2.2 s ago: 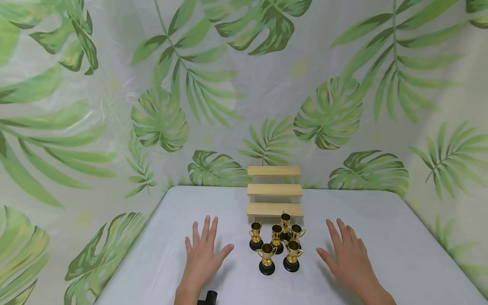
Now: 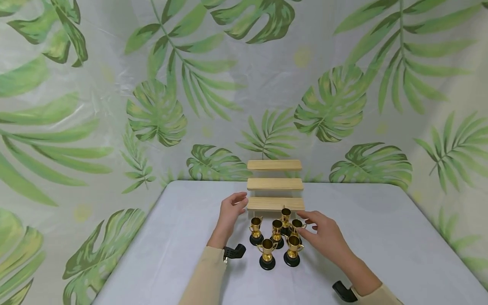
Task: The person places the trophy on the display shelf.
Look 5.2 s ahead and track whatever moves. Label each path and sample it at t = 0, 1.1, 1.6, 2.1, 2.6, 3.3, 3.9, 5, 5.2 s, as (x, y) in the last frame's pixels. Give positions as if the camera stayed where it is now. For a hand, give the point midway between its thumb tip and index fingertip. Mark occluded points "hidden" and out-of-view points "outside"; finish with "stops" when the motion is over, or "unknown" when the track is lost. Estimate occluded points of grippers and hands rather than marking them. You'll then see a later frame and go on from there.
small gold trophy with black base: (296, 230) (296, 228) (295, 230) (295, 229) (295, 230) (299, 230) (301, 225) (302, 216) (301, 215)
right hand: (299, 219) (295, 223) (295, 224) (295, 224) (296, 224) (300, 220) (303, 213) (303, 206) (303, 204)

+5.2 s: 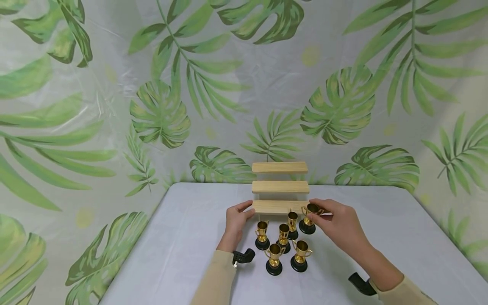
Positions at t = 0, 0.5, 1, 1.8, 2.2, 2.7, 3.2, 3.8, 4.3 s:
small gold trophy with black base: (310, 219) (307, 213) (304, 207) (299, 200) (295, 193) (292, 187) (289, 179) (282, 169) (274, 161)
right hand: (311, 208) (309, 203) (306, 197) (300, 189) (297, 184) (294, 179) (290, 170) (283, 160) (274, 151)

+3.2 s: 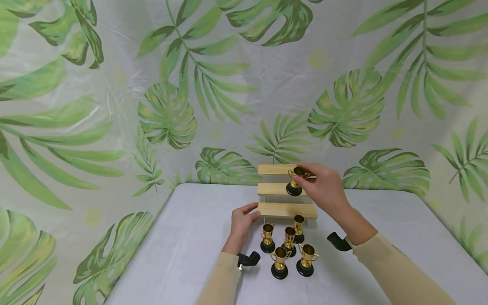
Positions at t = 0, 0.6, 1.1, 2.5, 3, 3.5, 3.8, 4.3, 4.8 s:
small gold trophy with black base: (296, 181) (289, 171) (280, 163) (268, 146) (268, 154) (268, 160) stops
right hand: (297, 172) (290, 162) (281, 153) (269, 136) (268, 144) (268, 149) (268, 149) stops

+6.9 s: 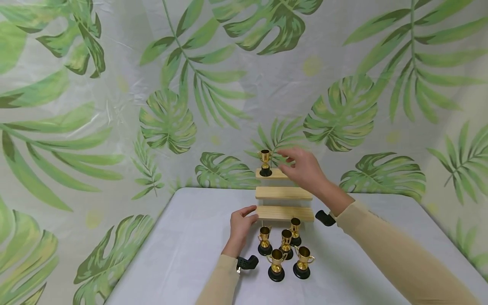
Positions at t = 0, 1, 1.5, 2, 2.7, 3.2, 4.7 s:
right hand: (280, 159) (288, 188) (294, 200) (297, 210) (296, 220) stops

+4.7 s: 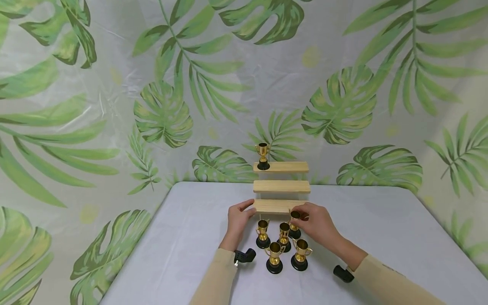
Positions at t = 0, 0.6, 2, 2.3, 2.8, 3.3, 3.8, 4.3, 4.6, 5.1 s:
small gold trophy with black base: (294, 225) (294, 226) (299, 220) (299, 219) (298, 215) (298, 212) (297, 209) (297, 206) (296, 205) (296, 201)
right hand: (293, 216) (292, 217) (300, 209) (300, 207) (300, 204) (300, 201) (301, 199) (300, 197) (300, 194) (299, 191)

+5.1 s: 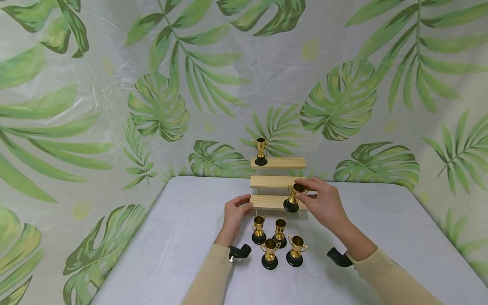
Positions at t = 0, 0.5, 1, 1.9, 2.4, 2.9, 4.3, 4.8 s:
small gold trophy with black base: (294, 198) (294, 194) (292, 188) (289, 176) (287, 169) (284, 161) (281, 145) (280, 146)
right hand: (297, 188) (297, 184) (295, 178) (291, 166) (289, 160) (287, 150) (283, 135) (281, 135)

